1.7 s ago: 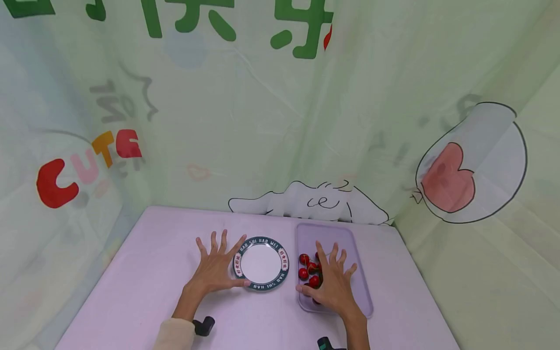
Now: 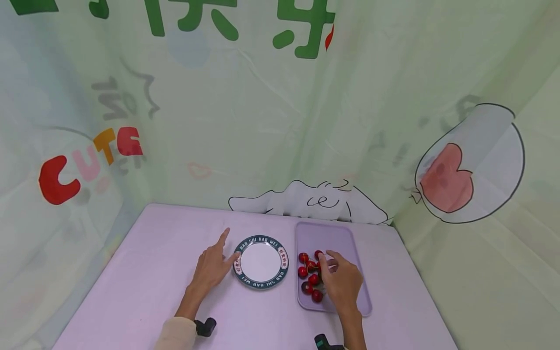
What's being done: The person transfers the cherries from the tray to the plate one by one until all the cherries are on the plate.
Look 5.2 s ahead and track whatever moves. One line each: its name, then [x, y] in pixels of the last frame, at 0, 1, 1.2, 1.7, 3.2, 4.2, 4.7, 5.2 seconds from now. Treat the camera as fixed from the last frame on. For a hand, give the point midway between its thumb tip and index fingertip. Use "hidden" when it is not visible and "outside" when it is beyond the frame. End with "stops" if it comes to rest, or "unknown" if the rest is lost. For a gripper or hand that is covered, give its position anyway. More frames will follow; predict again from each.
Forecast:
left hand: [247, 241] [248, 250] stops
right hand: [336, 253] [341, 255] [339, 257] [333, 258] [320, 262] [322, 261] [328, 262] [332, 265]

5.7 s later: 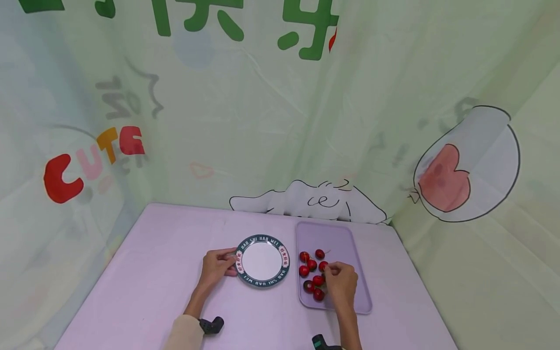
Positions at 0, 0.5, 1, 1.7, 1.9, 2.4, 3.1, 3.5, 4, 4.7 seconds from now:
pair of bright red cherries: [320, 273] [320, 273] [320, 273] [319, 269] [320, 269] [319, 267] [312, 267] [308, 265] [305, 265] [297, 265]
right hand: [340, 266] [345, 270] [347, 269] [346, 266] [346, 266] [345, 265] [339, 264] [336, 264] [331, 264] [325, 263]

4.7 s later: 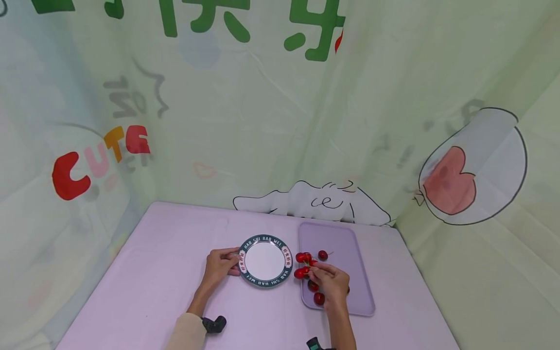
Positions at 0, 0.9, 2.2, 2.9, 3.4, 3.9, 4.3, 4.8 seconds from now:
pair of bright red cherries: [300, 265] [291, 267] [276, 271] [270, 271] [268, 271] [265, 271] [262, 270] [259, 270]
right hand: [328, 264] [319, 264] [302, 267] [297, 267] [295, 267] [291, 266] [288, 267] [285, 267]

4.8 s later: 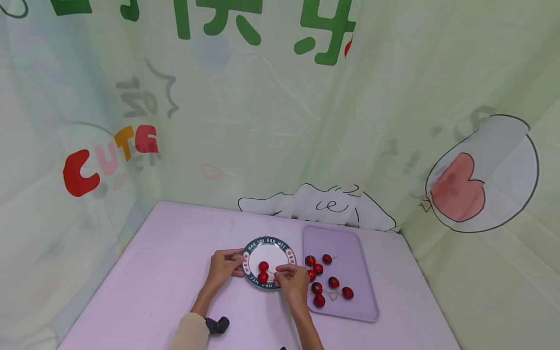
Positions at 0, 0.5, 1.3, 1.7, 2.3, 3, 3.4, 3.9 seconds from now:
right hand: [289, 270] [288, 270] [285, 272] [285, 271] [290, 269] [303, 262] [312, 259] [316, 257]

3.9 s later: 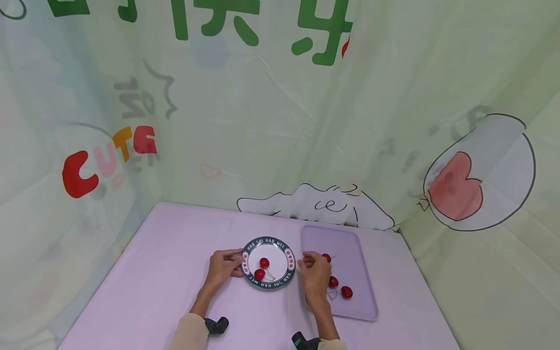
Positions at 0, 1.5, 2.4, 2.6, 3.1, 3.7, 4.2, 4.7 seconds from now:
pair of red and dark red cherries: hidden hidden hidden hidden hidden [308, 275] [314, 274] [321, 273]
right hand: [314, 257] [322, 254] [321, 253] [321, 253] [323, 253] [326, 254] [334, 255] [340, 256]

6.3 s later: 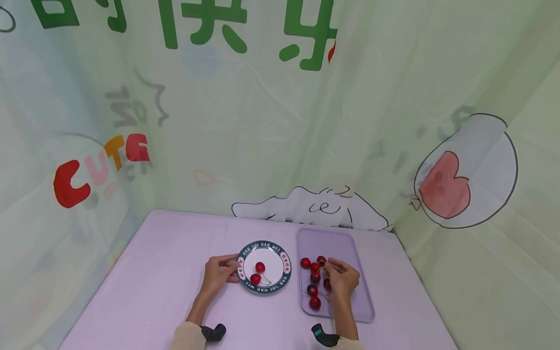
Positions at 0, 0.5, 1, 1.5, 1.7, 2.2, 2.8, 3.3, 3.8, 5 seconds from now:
pair of red and dark red cherries: [315, 272] [315, 271] [315, 270] [313, 269] [311, 269] [307, 269] [304, 269] [299, 269] [293, 270] [278, 274]
right hand: [341, 260] [340, 260] [340, 259] [338, 258] [336, 258] [332, 258] [330, 259] [326, 259] [320, 260] [305, 263]

